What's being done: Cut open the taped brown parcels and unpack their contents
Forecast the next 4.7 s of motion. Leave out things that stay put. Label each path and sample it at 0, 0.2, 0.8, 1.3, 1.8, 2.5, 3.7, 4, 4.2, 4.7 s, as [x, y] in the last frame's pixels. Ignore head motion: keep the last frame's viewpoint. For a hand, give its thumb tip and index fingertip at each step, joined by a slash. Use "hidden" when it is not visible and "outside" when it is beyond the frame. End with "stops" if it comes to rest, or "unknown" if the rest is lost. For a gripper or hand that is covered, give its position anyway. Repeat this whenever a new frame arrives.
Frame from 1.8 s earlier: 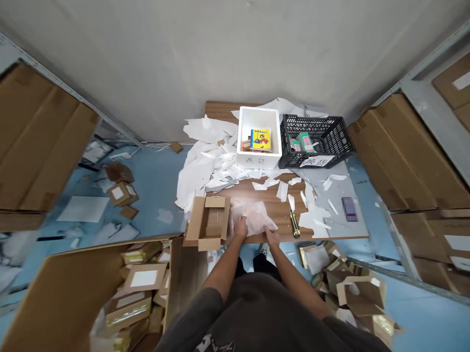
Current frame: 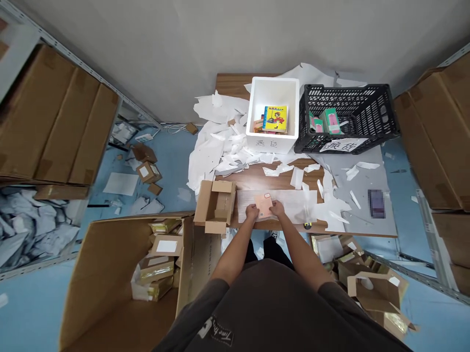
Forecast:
small pink book: [264, 205] [267, 201] [270, 187] [269, 188] [276, 189] [270, 192] [273, 131] [270, 119] stops
right hand: [270, 210]/[269, 204] [274, 207]/[273, 200] [280, 210]/[280, 185] [270, 216]/[272, 194] [281, 217]/[285, 201] [284, 220]/[284, 202] [283, 125]/[284, 119] [283, 113]/[285, 112] [285, 131]/[285, 132] [284, 209]/[284, 199]

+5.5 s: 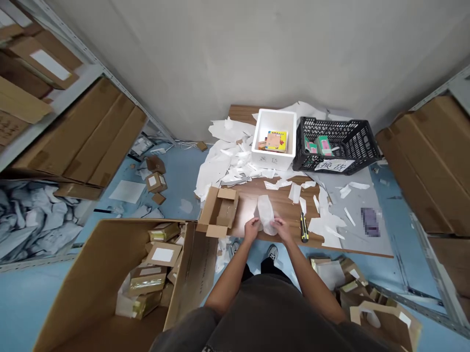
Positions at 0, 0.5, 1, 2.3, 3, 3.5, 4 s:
white foam wrapping sheet: [265, 214] [228, 202] [227, 213] outside hidden hidden hidden
small open cardboard box: [220, 211] [222, 214] [232, 212] [448, 350] hidden hidden hidden
left hand: [262, 223]/[263, 221] [212, 224]/[216, 216] [213, 234]/[216, 233] [441, 350]/outside [423, 323]/[445, 319] [320, 248]/[324, 230] [198, 266]/[188, 250]
right hand: [270, 223]/[273, 223] [225, 205]/[229, 204] [217, 224]/[219, 219] outside [432, 345]/[453, 342] [347, 255]/[353, 237] [213, 254]/[203, 236]

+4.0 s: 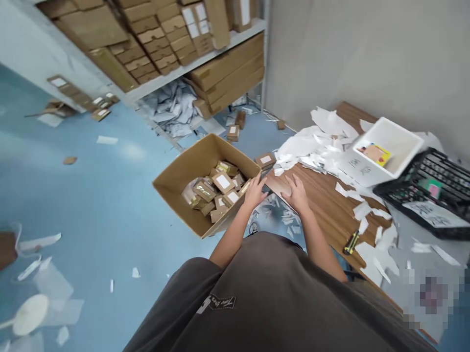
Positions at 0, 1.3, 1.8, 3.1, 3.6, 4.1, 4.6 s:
brown parcel with shiny yellow tape: hidden [223, 177] [221, 177] [234, 161] [322, 190] [334, 196] [328, 197]
left hand: [267, 193]/[267, 178] [226, 181]/[218, 174] [221, 180]/[220, 176] [232, 170]/[231, 149] [309, 193]/[327, 180] [328, 199]/[329, 182] [310, 206]/[322, 196]
right hand: [283, 193]/[285, 177] [228, 178]/[220, 168] [228, 180]/[218, 171] [244, 169]/[235, 151] [319, 202]/[328, 183] [327, 200]/[345, 197] [323, 212]/[333, 203]

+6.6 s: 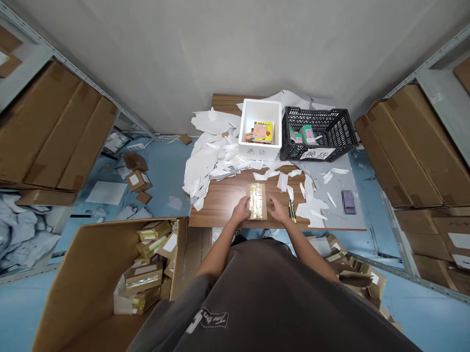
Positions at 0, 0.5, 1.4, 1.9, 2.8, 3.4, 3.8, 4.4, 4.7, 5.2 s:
yellow and black utility knife: [292, 211] [292, 211] [292, 211] [290, 207] [288, 198] hidden hidden hidden [272, 217] [273, 197]
left hand: [252, 210]/[250, 194] [253, 192]/[252, 186] [249, 197]/[246, 185] [252, 211]/[250, 185] [254, 210]/[248, 185] [254, 211]/[251, 187] [254, 210]/[250, 186] [253, 210]/[251, 186] [252, 209]/[249, 185] [255, 214]/[262, 206]
right hand: [267, 210]/[267, 195] [268, 188]/[269, 183] [263, 191]/[261, 183] [282, 208]/[284, 198] [287, 205]/[290, 199] [256, 198]/[256, 186] [252, 201]/[255, 187] [264, 222]/[263, 213] [270, 218]/[270, 209] [266, 202]/[275, 192]

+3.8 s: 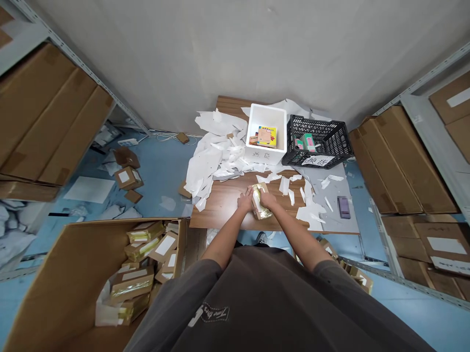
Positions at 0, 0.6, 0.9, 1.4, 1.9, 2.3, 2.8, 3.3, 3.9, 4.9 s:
brown parcel with shiny yellow tape: [261, 200] [262, 201] [262, 200] [259, 201] [253, 207] [253, 208] [252, 207] [252, 206] stops
yellow and black utility knife: hidden hidden [279, 219] [282, 200] [277, 202] [278, 214] [281, 220] [279, 216] [287, 212] [272, 206]
left hand: [259, 212]/[255, 188] [258, 212]/[255, 188] [257, 211]/[253, 188] [260, 216]/[266, 208] [257, 221]/[261, 209] [258, 220]/[261, 205] [260, 214]/[261, 201] [259, 208]/[258, 195] [258, 209]/[258, 198] [248, 218]/[257, 211]
right hand: [258, 203]/[259, 190] [269, 224]/[268, 215] [276, 220]/[275, 212] [270, 205]/[279, 195] [270, 205]/[269, 201] [273, 216]/[273, 215] [276, 219]/[276, 220] [275, 219]/[274, 215] [284, 216]/[286, 214] [261, 206]/[264, 204]

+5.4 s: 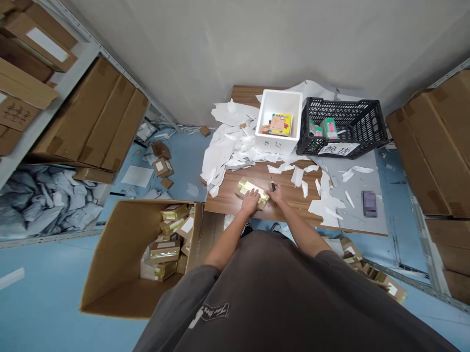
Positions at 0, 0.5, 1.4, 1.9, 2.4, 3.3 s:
yellow and black utility knife: [273, 188] [273, 200] stops
right hand: [266, 187]/[271, 186] [273, 203]/[273, 204] [273, 204]/[275, 205] [273, 199]/[273, 197] unknown

